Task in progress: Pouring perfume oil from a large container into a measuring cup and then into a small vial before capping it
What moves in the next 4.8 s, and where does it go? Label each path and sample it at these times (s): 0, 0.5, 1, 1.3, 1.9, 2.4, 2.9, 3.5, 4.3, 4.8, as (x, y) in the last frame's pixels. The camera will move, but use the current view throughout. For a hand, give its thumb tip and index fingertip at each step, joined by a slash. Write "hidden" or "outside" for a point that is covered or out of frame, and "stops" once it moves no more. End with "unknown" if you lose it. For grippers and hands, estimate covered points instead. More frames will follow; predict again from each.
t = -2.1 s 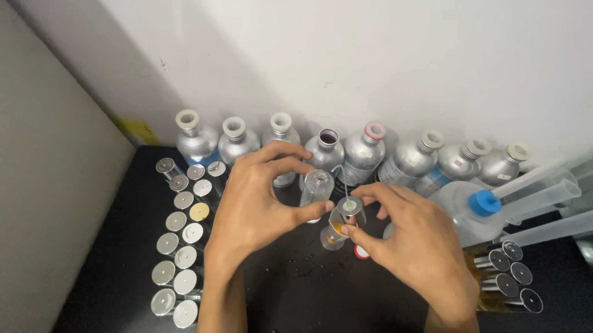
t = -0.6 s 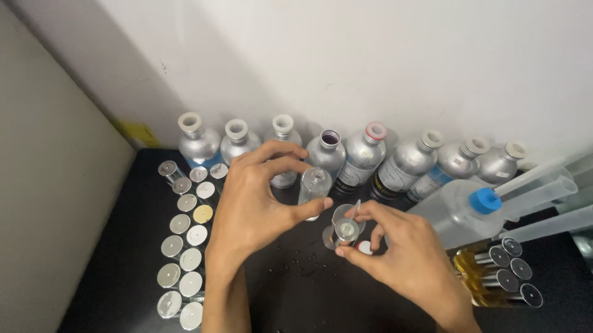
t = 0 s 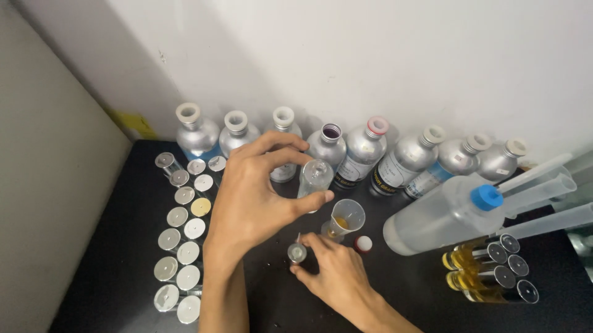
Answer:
clear plastic measuring cup: (344, 220) (344, 220) (344, 220) (344, 221) (369, 195) (368, 157) (360, 165) stops
left hand: (331, 195)/(316, 165) (330, 194)/(313, 167) (329, 194)/(312, 167) (330, 196)/(312, 167) (327, 194)/(308, 166) (323, 198)/(304, 165) (327, 208)/(313, 176) (328, 212)/(315, 179) (333, 213)/(322, 179) (332, 214)/(323, 178)
right hand: (294, 268)/(301, 246) (289, 259)/(296, 234) (335, 254)/(353, 241) (332, 240)/(360, 211) (357, 205)/(394, 176) (362, 170)/(384, 142) (365, 183)/(370, 151) (365, 184)/(363, 152) (362, 180)/(362, 151) (362, 180)/(361, 153)

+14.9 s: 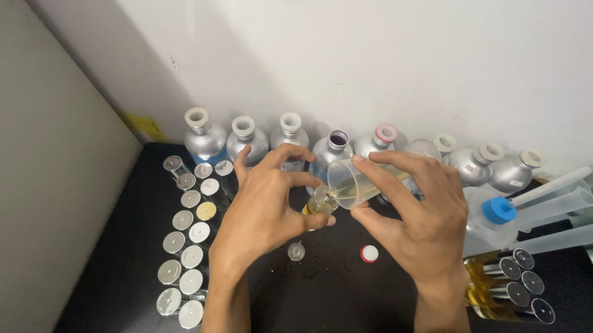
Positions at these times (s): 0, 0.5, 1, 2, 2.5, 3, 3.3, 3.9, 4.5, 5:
small clear glass vial: (320, 203) (320, 204) (320, 204) (320, 205) (321, 204) (321, 204) (320, 205) (321, 205) (321, 204) (317, 188)
left hand: (333, 225)/(327, 194) (334, 227)/(328, 196) (333, 226)/(329, 194) (335, 227)/(330, 198) (334, 227)/(330, 197) (335, 227)/(330, 197) (334, 228)/(329, 198) (337, 226)/(328, 196) (336, 226)/(327, 197) (336, 198)/(319, 176)
right hand: (358, 187)/(359, 162) (359, 190)/(358, 163) (359, 186)/(358, 162) (359, 187)/(358, 163) (360, 184)/(359, 163) (359, 186)/(357, 164) (364, 186)/(358, 164) (353, 182)/(355, 166) (370, 188)/(363, 162) (348, 203)/(372, 170)

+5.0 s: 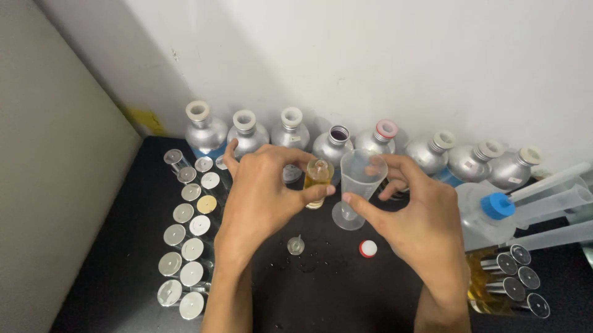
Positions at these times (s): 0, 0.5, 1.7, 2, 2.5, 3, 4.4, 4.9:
small clear glass vial: (317, 182) (321, 192) (316, 196) (315, 194) (313, 188) stops
silver spray cap with dip tube: (296, 246) (296, 246) (296, 246) (296, 246) (296, 246) (296, 246) (371, 199) (384, 169)
clear plastic measuring cup: (359, 183) (341, 216) (346, 219) stops
left hand: (336, 192)/(319, 170) (335, 211)/(324, 183) (329, 215)/(320, 190) (328, 212)/(321, 184) (326, 204)/(317, 180) (327, 204)/(318, 182) (325, 201)/(316, 178) (326, 206)/(319, 182)
right hand: (348, 198)/(372, 165) (337, 231)/(351, 204) (361, 235)/(348, 207) (359, 236)/(347, 207) (339, 246)/(337, 222) (309, 261)/(319, 239) (360, 212)/(368, 183) (381, 177)/(384, 156)

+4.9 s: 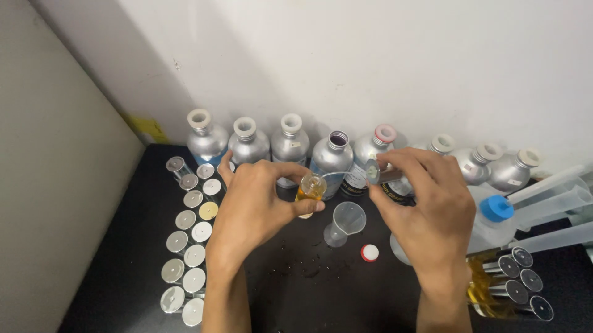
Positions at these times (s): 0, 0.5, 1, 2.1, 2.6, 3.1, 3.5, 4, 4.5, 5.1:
small clear glass vial: (309, 193) (310, 193) (314, 195) (321, 197) (320, 190) (321, 187) (328, 193) (332, 185) (329, 188) (330, 193)
silver spray cap with dip tube: (382, 172) (366, 177) (349, 183) (330, 176) (330, 170) (333, 166) (341, 169) (344, 165) (340, 167) (344, 172)
left hand: (325, 209)/(318, 185) (325, 209)/(320, 186) (327, 209)/(321, 190) (338, 208)/(331, 185) (338, 198)/(331, 177) (332, 196)/(330, 178) (347, 201)/(339, 178) (349, 196)/(343, 172) (346, 196)/(334, 176) (343, 200)/(340, 177)
right hand: (379, 180)/(382, 159) (366, 185)/(364, 163) (331, 199)/(348, 166) (344, 182)/(339, 147) (337, 181)/(334, 154) (335, 182)/(348, 135) (351, 181)/(358, 131) (365, 171)/(362, 135) (353, 178)/(348, 152) (340, 183)/(350, 156)

